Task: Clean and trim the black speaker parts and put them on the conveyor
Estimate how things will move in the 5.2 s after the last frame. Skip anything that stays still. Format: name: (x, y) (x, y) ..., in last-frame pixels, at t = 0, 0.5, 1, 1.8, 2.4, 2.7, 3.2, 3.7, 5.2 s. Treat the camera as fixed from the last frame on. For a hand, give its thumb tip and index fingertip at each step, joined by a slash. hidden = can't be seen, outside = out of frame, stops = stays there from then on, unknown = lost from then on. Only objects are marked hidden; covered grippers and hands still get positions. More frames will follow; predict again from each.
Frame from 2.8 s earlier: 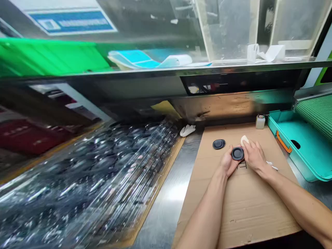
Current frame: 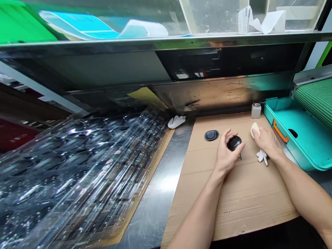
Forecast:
black oval speaker part: (234, 143) (236, 144) (232, 140) (231, 140) (232, 142) (226, 142) (232, 140) (235, 144) (233, 143)
cream half-round sponge: (255, 129) (250, 130) (242, 133) (240, 135) (238, 134) (248, 132) (252, 133) stops
white cloth glove: (262, 156) (262, 156) (262, 156) (262, 156) (262, 156) (262, 156) (262, 156) (270, 157) hidden
left hand: (242, 144)/(232, 130) (236, 139)/(226, 129) (244, 146)/(223, 125) (243, 143)/(216, 124) (225, 136)/(236, 134) (217, 135)/(226, 136) (230, 143)/(235, 138) (231, 146)/(238, 141) (238, 140)/(237, 137)
right hand: (254, 131)/(259, 134) (252, 130)/(252, 125) (243, 132)/(241, 130) (240, 135)/(239, 133) (238, 141)/(238, 131) (248, 134)/(248, 127) (253, 133)/(254, 133) (253, 146)/(252, 145) (262, 101)/(263, 102)

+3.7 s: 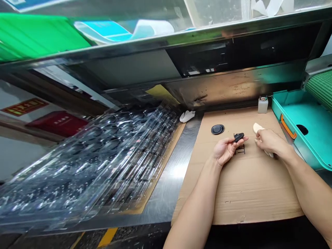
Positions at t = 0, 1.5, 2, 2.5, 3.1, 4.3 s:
black oval speaker part: (239, 138) (237, 137) (238, 138) (238, 136) (239, 138) (244, 143)
white cloth glove: (269, 152) hidden hidden hidden (237, 131) (248, 139)
left hand: (235, 139)/(243, 135) (241, 134)/(241, 131) (242, 134)/(242, 131) (233, 130)/(241, 128) (232, 127)/(246, 133) (239, 133)/(247, 147)
right hand: (258, 141)/(257, 140) (270, 94)/(271, 95) (269, 95)/(270, 96) (267, 88)/(268, 89) (246, 132)/(247, 134) (248, 139)/(248, 143)

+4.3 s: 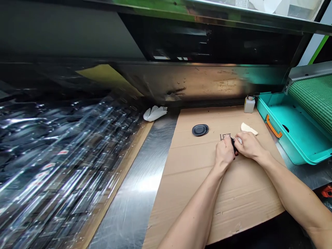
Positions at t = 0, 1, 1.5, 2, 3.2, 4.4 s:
black oval speaker part: (233, 145) (230, 147) (230, 146) (229, 145) (219, 138) (218, 139)
cream half-round sponge: (248, 129) (248, 129) (248, 129) (248, 129) (243, 128) (240, 134)
white cloth glove: (239, 140) (235, 152) (236, 155) (238, 157) (255, 155) (247, 148)

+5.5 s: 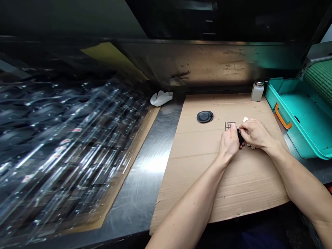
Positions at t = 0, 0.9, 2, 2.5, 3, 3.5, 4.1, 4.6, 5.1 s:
black oval speaker part: (240, 136) (241, 137) (226, 130) (226, 127) (224, 123) (230, 126) (235, 126) stops
cream half-round sponge: (246, 120) (246, 120) (246, 120) (247, 123) (242, 129) (230, 130) (252, 120) stops
white cloth glove: (250, 145) (253, 148) (262, 151) (259, 157) stops
left hand: (235, 122)/(244, 138) (239, 123)/(243, 142) (213, 118)/(232, 123) (216, 117)/(230, 120) (216, 116)/(222, 114) (224, 119)/(230, 117) (244, 131)/(225, 107) (245, 131)/(234, 116) (245, 130)/(232, 114)
right hand: (242, 130)/(241, 135) (244, 131)/(245, 136) (253, 141)/(253, 145) (248, 124)/(246, 119) (239, 134)/(241, 125) (232, 136)/(229, 130) (249, 124)/(249, 119) stops

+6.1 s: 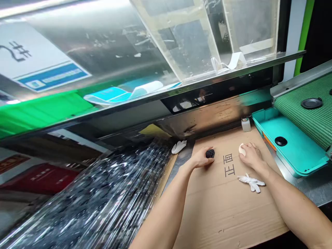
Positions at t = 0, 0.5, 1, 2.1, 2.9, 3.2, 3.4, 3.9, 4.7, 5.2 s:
black oval speaker part: (312, 103) (312, 103) (309, 103) (224, 155) (223, 157) (223, 157) (230, 157) (232, 158) (224, 157) (222, 156)
cream half-round sponge: (242, 149) (241, 150) hidden (229, 154) (239, 152) (238, 149) (238, 149) (239, 150) (241, 151) (242, 152)
white cloth glove: (252, 183) (252, 183) (252, 183) (252, 183) (252, 183) (237, 164) (237, 165) (235, 154) (255, 175) (255, 175)
left hand: (211, 159)/(213, 147) (218, 149)/(213, 140) (317, 103)/(309, 103) (223, 153)/(226, 149) (217, 153)/(224, 150) (218, 153)/(224, 150) (225, 153)/(231, 150) (226, 154)/(231, 152) (217, 154)/(224, 149) (214, 151)/(226, 152)
right hand: (242, 153)/(242, 150) (239, 155)/(241, 151) (239, 155)/(237, 149) (226, 160)/(227, 157) (237, 165)/(242, 159) (234, 160)/(234, 162) (233, 156)/(234, 157) (234, 154)/(236, 158) (240, 159)/(244, 162) (240, 154)/(241, 151)

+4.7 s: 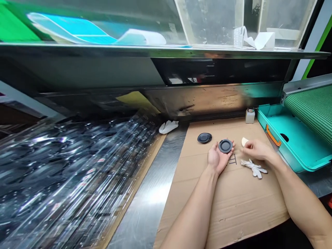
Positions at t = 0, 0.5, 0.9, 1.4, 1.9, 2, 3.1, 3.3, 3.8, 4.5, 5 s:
black oval speaker part: (225, 146) (225, 144) (223, 146) (234, 153) (235, 155) (235, 155) (236, 155) (235, 155) (237, 153) (226, 148) (233, 151)
white cloth glove: (255, 168) (255, 168) (250, 163) (243, 159) (244, 161) (245, 162) (245, 164) (243, 165) (245, 165) (238, 147) (239, 147)
left hand: (218, 142)/(227, 138) (216, 138)/(230, 141) (215, 138)/(229, 141) (229, 141)/(239, 153) (230, 141)/(238, 158) (230, 140)/(238, 159) (232, 143)/(237, 160) (232, 143)/(237, 158) (233, 143)/(237, 158) (221, 140)/(232, 145) (225, 140)/(234, 150)
right hand: (243, 150)/(246, 154) (242, 146)/(243, 143) (239, 153)/(240, 159) (234, 147)/(235, 148) (237, 146)/(239, 150) (238, 147)/(239, 151) (237, 149)/(239, 154) (237, 148)/(238, 151) (238, 149)/(239, 153) (233, 145)/(235, 146) (234, 148)/(234, 151)

